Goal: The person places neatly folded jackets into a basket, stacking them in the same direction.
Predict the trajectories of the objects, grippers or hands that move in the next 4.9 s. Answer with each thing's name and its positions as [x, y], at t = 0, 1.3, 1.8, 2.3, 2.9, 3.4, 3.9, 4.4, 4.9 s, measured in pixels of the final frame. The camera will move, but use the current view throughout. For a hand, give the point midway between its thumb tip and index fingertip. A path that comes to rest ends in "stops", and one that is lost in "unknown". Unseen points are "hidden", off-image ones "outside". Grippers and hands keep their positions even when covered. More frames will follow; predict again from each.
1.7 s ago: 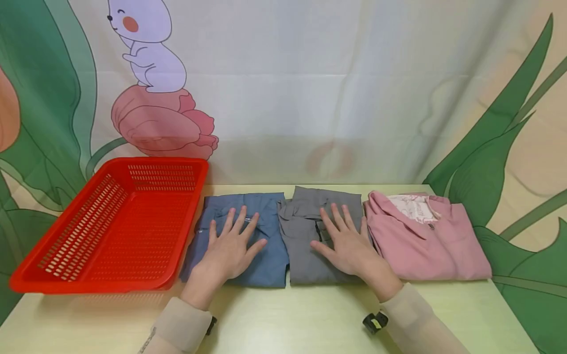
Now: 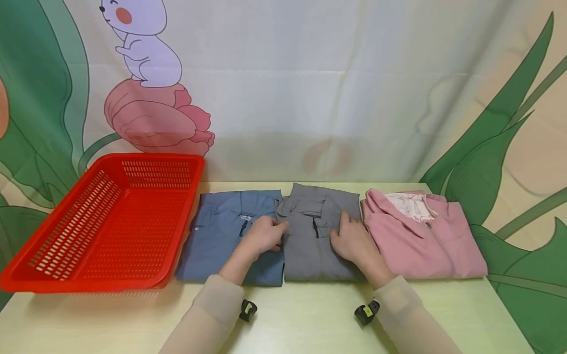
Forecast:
folded grey jacket: [319, 232] [322, 235] [328, 237] [332, 239] [314, 235] [291, 230] [255, 226] [208, 209] [166, 206]
left hand: [280, 221] [285, 213] [285, 214] [287, 213] [270, 208] [246, 201] [218, 194] [180, 181] [142, 174]
right hand: [327, 215] [340, 209] [346, 209] [347, 209] [332, 208] [312, 199] [288, 191] [251, 180] [218, 177]

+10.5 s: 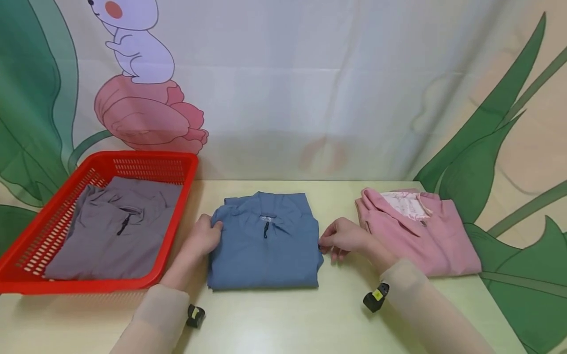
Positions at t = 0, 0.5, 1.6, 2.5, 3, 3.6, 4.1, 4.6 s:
folded blue jacket: [265, 243] [260, 247] [261, 263] [266, 253] [266, 254] [269, 242] [243, 229] [200, 217]
left hand: [219, 219] [211, 214] [225, 220] [227, 226] [228, 227] [228, 216] [203, 203] [166, 189]
right hand: [310, 238] [306, 248] [301, 256] [302, 223] [298, 229] [300, 211] [281, 196] [253, 185]

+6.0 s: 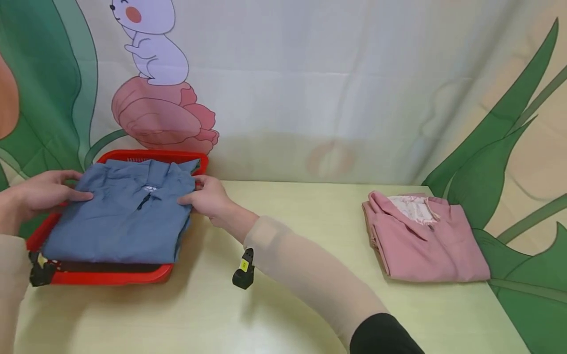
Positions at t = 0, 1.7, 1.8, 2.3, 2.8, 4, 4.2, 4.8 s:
folded pink jacket: [424, 238] [424, 238] [424, 238] [424, 238] [424, 238] [406, 237] [396, 235] [360, 235]
right hand: [188, 186] [248, 230] [257, 231] [305, 220] [368, 199] [399, 217] [389, 216] [358, 214]

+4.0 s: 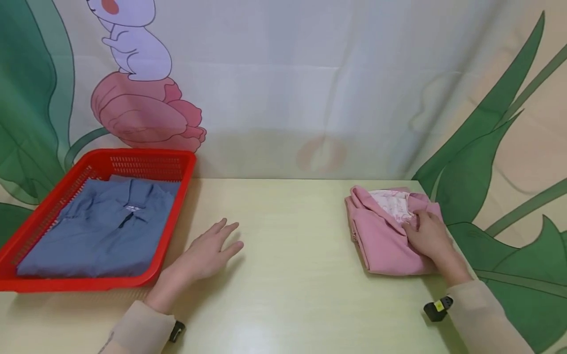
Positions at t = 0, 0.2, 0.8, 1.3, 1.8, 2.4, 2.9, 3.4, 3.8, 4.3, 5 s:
folded pink jacket: [397, 232] [386, 230] [351, 231] [318, 234] [299, 237] [300, 237] [290, 236] [289, 238] [288, 240] [288, 242] [275, 237]
left hand: [239, 227] [239, 229] [240, 233] [243, 232] [240, 227] [244, 219] [239, 219] [239, 216] [240, 214] [241, 213] [224, 204]
right hand: [390, 212] [380, 212] [350, 211] [322, 212] [320, 210] [328, 215] [322, 217] [320, 216] [318, 218] [319, 221] [311, 211]

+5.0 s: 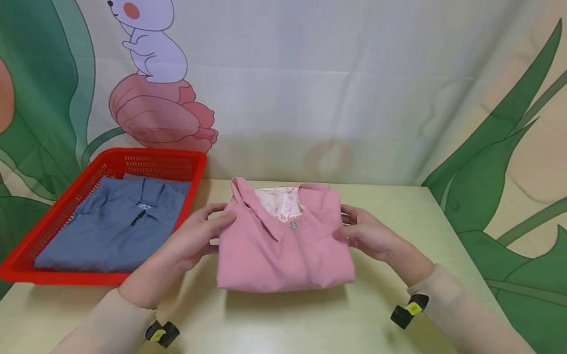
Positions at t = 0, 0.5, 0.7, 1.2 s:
folded pink jacket: [284, 238] [250, 226] [233, 217] [183, 204]
left hand: [233, 205] [201, 193] [186, 186] [147, 174]
right hand: [319, 214] [294, 203] [283, 195] [247, 188]

